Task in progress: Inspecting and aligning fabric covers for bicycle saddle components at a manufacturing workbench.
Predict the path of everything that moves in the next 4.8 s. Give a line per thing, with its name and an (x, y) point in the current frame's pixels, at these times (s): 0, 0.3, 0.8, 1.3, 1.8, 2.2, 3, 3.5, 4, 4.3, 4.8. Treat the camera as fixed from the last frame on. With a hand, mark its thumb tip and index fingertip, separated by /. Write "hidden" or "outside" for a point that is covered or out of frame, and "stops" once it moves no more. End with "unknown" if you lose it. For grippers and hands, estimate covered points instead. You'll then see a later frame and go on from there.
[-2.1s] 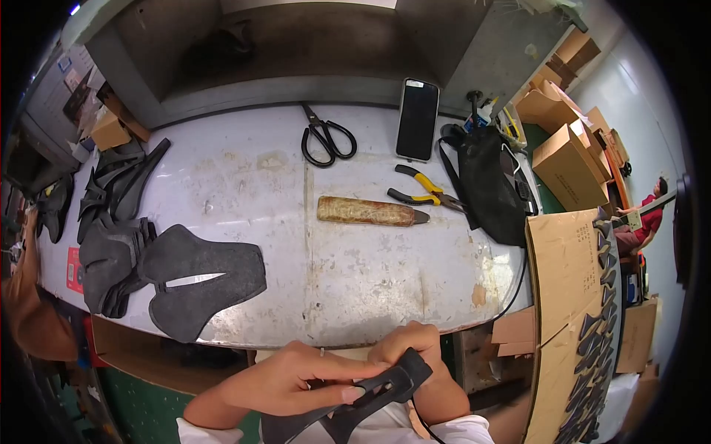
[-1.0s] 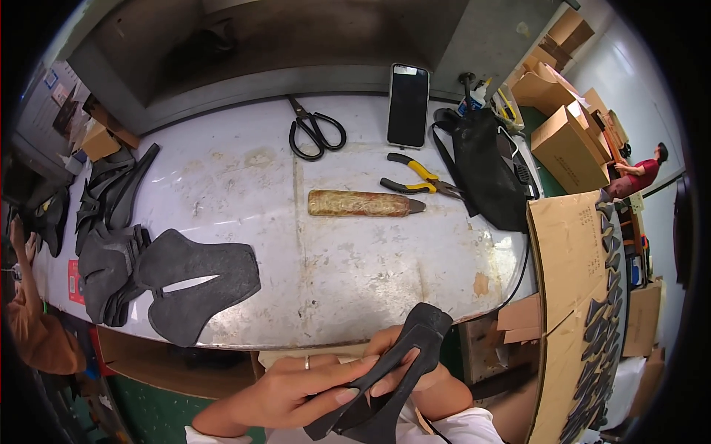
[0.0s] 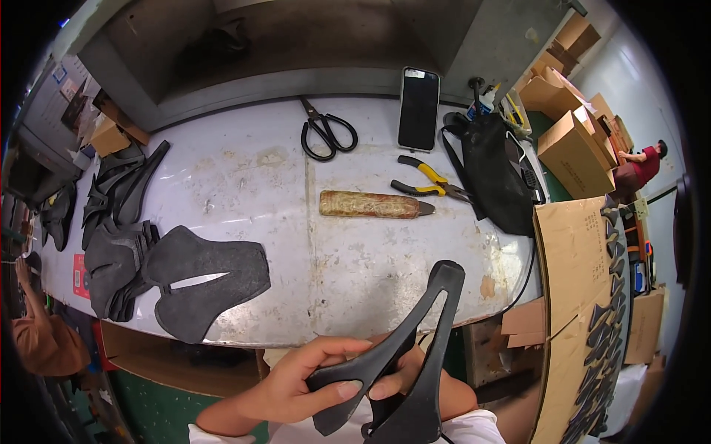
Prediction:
black fabric-covered saddle piece: (398, 361) (403, 365) (395, 361) (388, 345) (392, 348) (367, 293) (329, 272) (324, 271) (373, 304) (345, 306) (293, 330)
left hand: (354, 387)/(365, 343) (354, 394)/(367, 355) (357, 394)/(370, 354) (353, 379)/(346, 317) (362, 385)/(361, 336) (340, 337)/(316, 287) (320, 310)/(289, 263) (322, 325)/(294, 276) (334, 361)/(318, 317) (316, 342)/(292, 306) (342, 384)/(346, 318)
right hand: (372, 394)/(349, 370) (390, 407)/(356, 383) (397, 356)/(375, 360) (366, 392)/(346, 339) (381, 354)/(387, 293) (377, 369)/(373, 398) (380, 412)/(377, 359) (421, 369)/(407, 309) (385, 375)/(424, 369) (357, 405)/(374, 405) (351, 344)/(363, 345)

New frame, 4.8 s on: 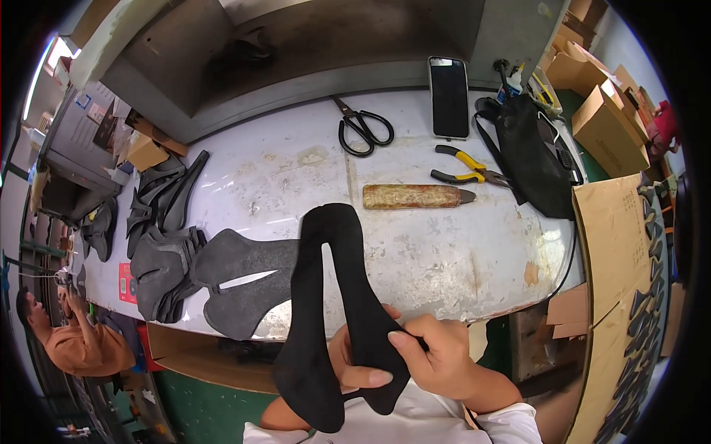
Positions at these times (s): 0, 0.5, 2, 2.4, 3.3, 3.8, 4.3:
black fabric-covered saddle piece: (339, 322) (348, 329) (321, 357) (338, 367) (326, 364) (352, 365) (354, 380)
left hand: (386, 374)/(391, 309) (387, 362)/(392, 336) (372, 348)/(382, 328) (327, 306)/(386, 316) (303, 308)/(359, 322) (340, 325)/(373, 307) (381, 346)/(387, 291)
right hand: (395, 334)/(407, 335) (405, 326)/(408, 337) (448, 343)/(400, 348) (394, 331)/(416, 338) (378, 334)/(389, 337) (397, 321)/(401, 326) (402, 315)/(406, 324)

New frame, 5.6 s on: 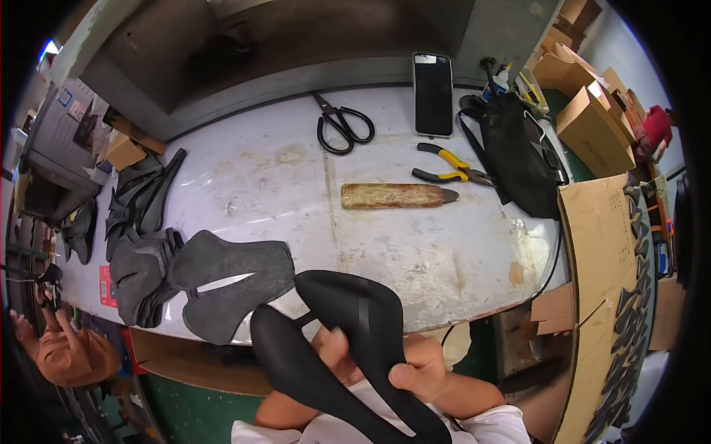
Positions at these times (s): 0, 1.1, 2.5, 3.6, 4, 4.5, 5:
black fabric-covered saddle piece: (342, 353) (270, 300) (367, 355) (295, 20) (315, 18) stops
black fabric-covered saddle piece: (224, 51) (224, 51) (224, 51) (224, 51) (219, 47) (240, 77) (339, 367)
left hand: (325, 341)/(374, 336) (335, 345)/(319, 297) (375, 319)/(373, 309) (292, 58)/(284, 40) (255, 60)/(242, 47) (249, 122)/(240, 112) (359, 343)/(358, 322)
right hand: (388, 366)/(372, 378) (381, 355)/(404, 327) (406, 308)/(403, 303) (463, 299)/(436, 298) (439, 307)/(428, 307) (435, 303)/(424, 303) (419, 315)/(421, 303)

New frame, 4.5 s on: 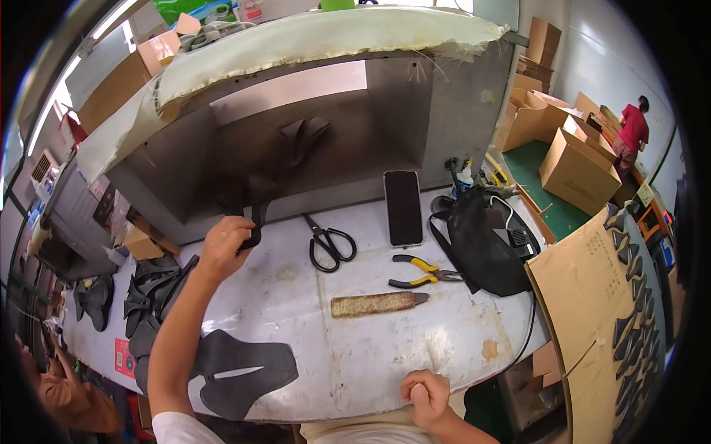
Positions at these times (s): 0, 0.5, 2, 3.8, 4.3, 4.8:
black fabric-covered saddle piece: (247, 205) (327, 435) outside (349, 437) (342, 428) outside
left hand: (256, 245)/(249, 238) (345, 417)/(345, 402) (350, 415)/(355, 402) (313, 407)/(316, 393) (327, 414)/(332, 416) (351, 409)/(348, 417)
right hand: (412, 385)/(405, 386) (388, 395)/(392, 387) (363, 412)/(373, 419) outside (351, 428)/(352, 419) (372, 422)/(359, 412)

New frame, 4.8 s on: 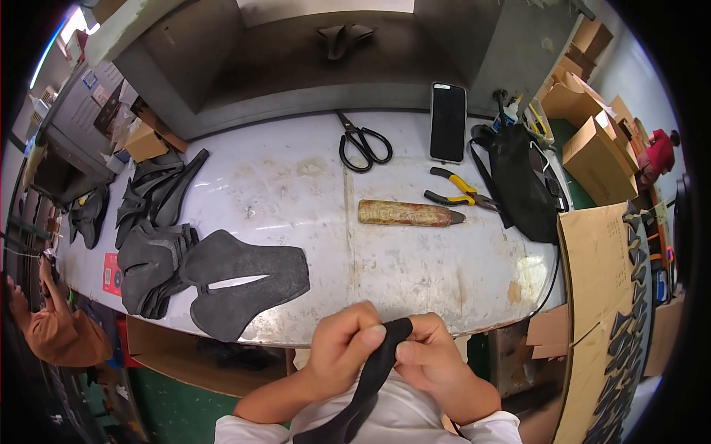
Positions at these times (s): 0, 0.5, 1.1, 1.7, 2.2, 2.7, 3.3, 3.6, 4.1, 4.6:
black fabric-covered saddle piece: (364, 388) (371, 385) (348, 320) (362, 322) (310, 308) (311, 348) (323, 369) (322, 368) (323, 358) (340, 347)
left hand: (377, 333)/(370, 343) (378, 338)/(368, 361) (386, 345)/(364, 326) (397, 369)/(397, 344) (374, 361)/(371, 341) (342, 361)/(339, 329) (366, 372)/(367, 357) (358, 348)/(355, 341) (355, 330)/(365, 324) (356, 316)/(368, 314)
right hand: (401, 352)/(385, 338) (406, 330)/(392, 320) (385, 355)/(371, 316) (398, 343)/(384, 307) (407, 319)/(426, 287) (377, 355)/(387, 333) (379, 328)/(384, 355) (395, 331)/(399, 345) (397, 337)/(401, 356) (406, 325)/(391, 346)

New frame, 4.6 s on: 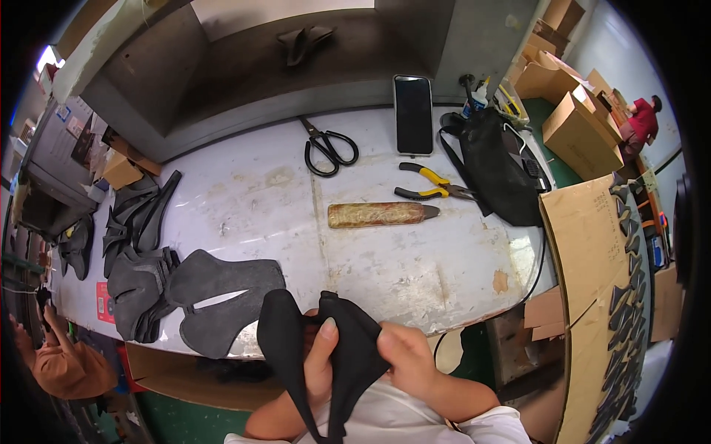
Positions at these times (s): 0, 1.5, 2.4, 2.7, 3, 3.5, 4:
black fabric-covered saddle piece: (322, 355) (397, 337) (367, 385) (371, 363) (363, 371) (373, 364) (381, 355)
left hand: (334, 323)/(347, 320) (360, 347)/(349, 355) (341, 358)/(352, 367) (339, 351)/(342, 367) (339, 339)/(348, 366) (353, 348)/(354, 365) (348, 332)/(351, 350)
right hand: (386, 328)/(374, 350) (373, 367)/(385, 321) (375, 372)/(362, 315) (372, 378)/(378, 313) (366, 377)/(370, 312) (385, 362)/(396, 296) (386, 340)/(392, 277)

